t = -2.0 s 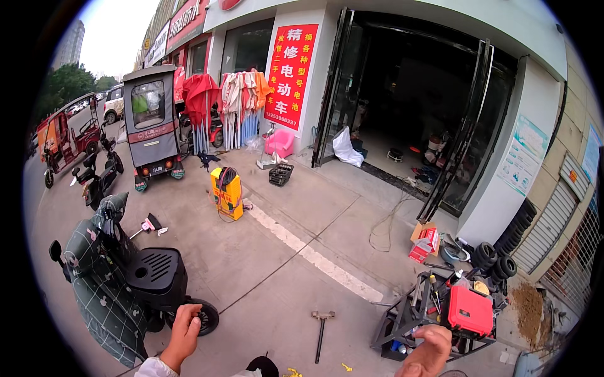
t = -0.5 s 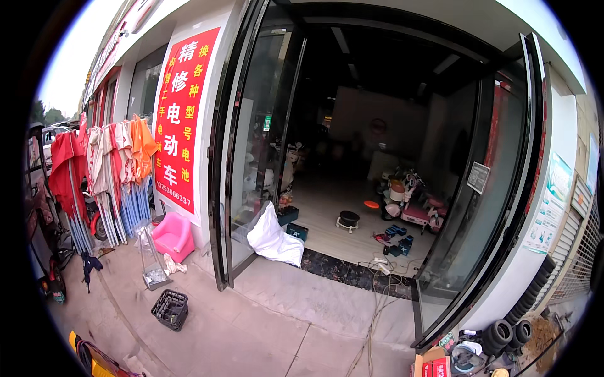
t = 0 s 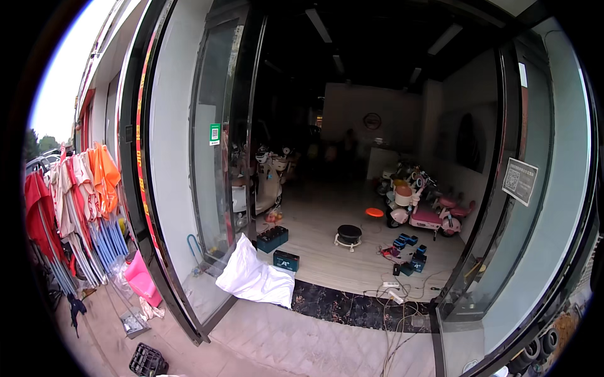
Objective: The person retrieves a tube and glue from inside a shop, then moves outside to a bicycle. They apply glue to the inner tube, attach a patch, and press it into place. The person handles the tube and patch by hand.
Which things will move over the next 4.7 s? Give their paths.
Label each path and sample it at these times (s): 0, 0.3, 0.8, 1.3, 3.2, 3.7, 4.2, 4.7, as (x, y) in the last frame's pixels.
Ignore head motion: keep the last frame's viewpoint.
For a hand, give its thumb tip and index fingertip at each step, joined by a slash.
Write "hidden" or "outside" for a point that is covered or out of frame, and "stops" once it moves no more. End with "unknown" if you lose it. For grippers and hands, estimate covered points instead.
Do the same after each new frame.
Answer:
right hand: outside (319, 330)/(319, 327) (356, 280)/(356, 281) (360, 234)/(359, 235) (315, 139)/(312, 136) (288, 150)/(285, 149) (262, 169)/(261, 171) (226, 225)/(226, 227)

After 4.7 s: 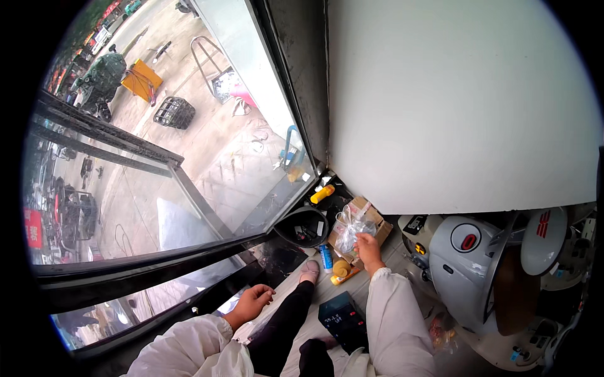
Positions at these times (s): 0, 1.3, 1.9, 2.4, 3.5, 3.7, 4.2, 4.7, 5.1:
yellow rotary grinder tool: (323, 194) (274, 268) (263, 283) (267, 299) outside outside hidden hidden hidden
silver patch strip and small glue tube: (325, 180) (325, 180) (329, 184) (330, 202) hidden hidden hidden hidden hidden
left hand: (271, 293)/(274, 295) (289, 264)/(287, 263) (275, 290)/(271, 286) (281, 303)/(277, 298) unknown
right hand: (358, 238)/(354, 234) (332, 207)/(332, 205) (333, 187)/(336, 191) (337, 213)/(337, 218) unknown

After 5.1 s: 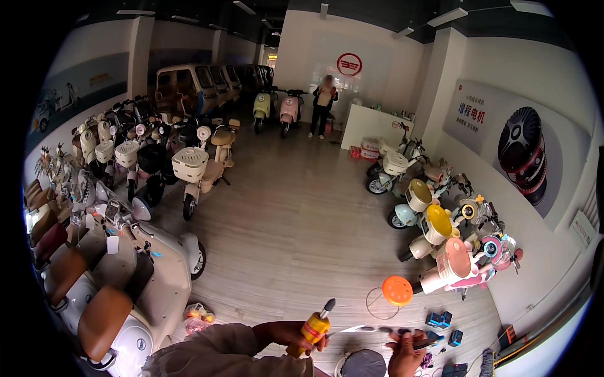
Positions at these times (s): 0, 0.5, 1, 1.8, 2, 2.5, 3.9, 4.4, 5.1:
yellow rotary grinder tool: (314, 329) (332, 309) (354, 327) (373, 368) (373, 363) (368, 354) outside outside hidden
silver patch strip and small glue tube: (396, 333) (354, 329) (358, 350) outside outside outside hidden hidden hidden
left hand: (311, 348)/(323, 346) (330, 322)/(357, 322) (348, 342)/(365, 343) outside outside/(380, 374) (372, 368)/(377, 363) outside unknown
right hand: (407, 333)/(406, 331) (361, 349)/(360, 338) (378, 361)/(376, 354) outside outside outside unknown

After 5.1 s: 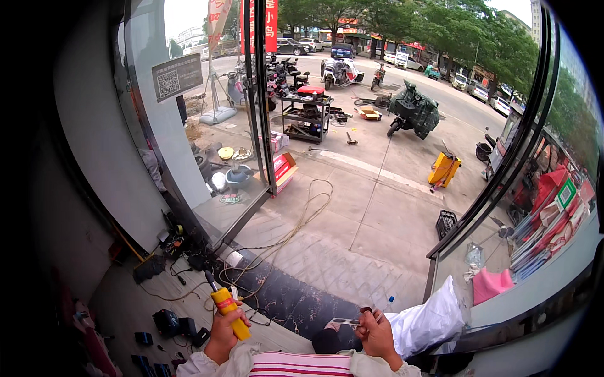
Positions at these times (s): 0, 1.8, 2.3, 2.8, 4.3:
yellow rotary grinder tool: (226, 304) hidden hidden hidden (360, 84)
silver patch strip and small glue tube: (354, 320) hidden hidden hidden (377, 86)
left hand: (239, 311)/(238, 303) (342, 138)/(340, 142) (339, 92)/(337, 87) unknown
right hand: (366, 313)/(365, 313) (408, 82)/(404, 81) unknown

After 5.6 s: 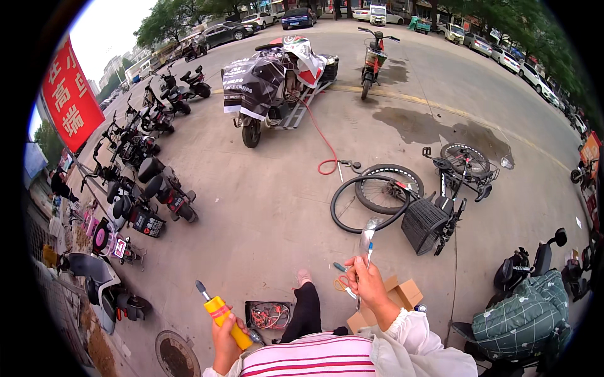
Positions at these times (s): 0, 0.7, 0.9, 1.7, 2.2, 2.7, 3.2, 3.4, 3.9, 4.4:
yellow rotary grinder tool: (221, 315) (293, 95) (306, 87) (363, 112) (365, 174) (368, 190) (370, 185) (371, 182) (366, 169) (366, 167)
silver patch strip and small glue tube: (367, 241) (380, 156) (385, 149) (344, 198) hidden hidden hidden hidden hidden hidden
black bicycle inner tube: (368, 204) (368, 204) (368, 204) (368, 204) (368, 204) (373, 207) (375, 189) (372, 178) (367, 185) (369, 175)
left hand: (230, 314)/(229, 307) (297, 94)/(298, 98) (308, 86)/(309, 91) (364, 113)/(364, 116) (363, 174)/(366, 176) (373, 184)/(373, 182) (374, 159)/(377, 159) (371, 153)/(371, 153) (366, 161)/(366, 160) (370, 152)/(368, 156)
right hand: (360, 257)/(349, 265) (367, 155)/(363, 158) (371, 149)/(367, 151) (342, 196)/(338, 192) (334, 229)/(331, 235) (370, 188)/(372, 190) (372, 182)/(373, 184) (373, 180)/(374, 181) (369, 168)/(369, 168) (369, 166)/(369, 166)

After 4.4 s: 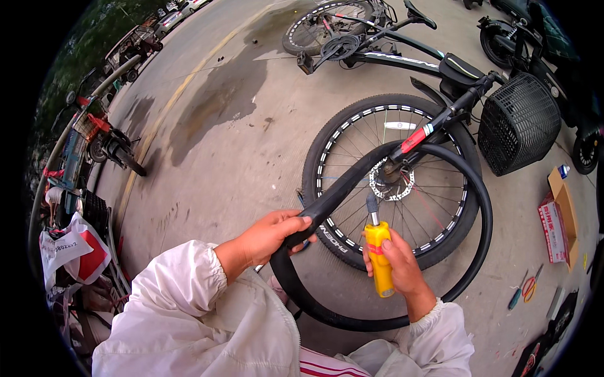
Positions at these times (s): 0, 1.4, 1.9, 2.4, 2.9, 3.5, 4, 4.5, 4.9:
yellow rotary grinder tool: (379, 251) (357, 263) (359, 257) (355, 263) (359, 258) (352, 264) (353, 266) (353, 267) (357, 262)
black bicycle inner tube: (380, 236) (384, 247) (385, 247) (384, 247) (385, 247) (385, 251) (386, 251) (385, 239) (385, 243)
left hand: (309, 217)/(314, 226) (319, 236)/(316, 252) (318, 239)/(315, 251) (316, 239)/(314, 250) (315, 237)/(315, 252) (309, 230)/(307, 258) (309, 229)/(309, 258) (327, 253)/(322, 253) (327, 260)/(325, 253)
right hand: (385, 240)/(366, 234) (347, 278)/(368, 243) (348, 272)/(370, 238) (344, 276)/(366, 241) (348, 272)/(369, 240) (344, 275)/(366, 242) stops

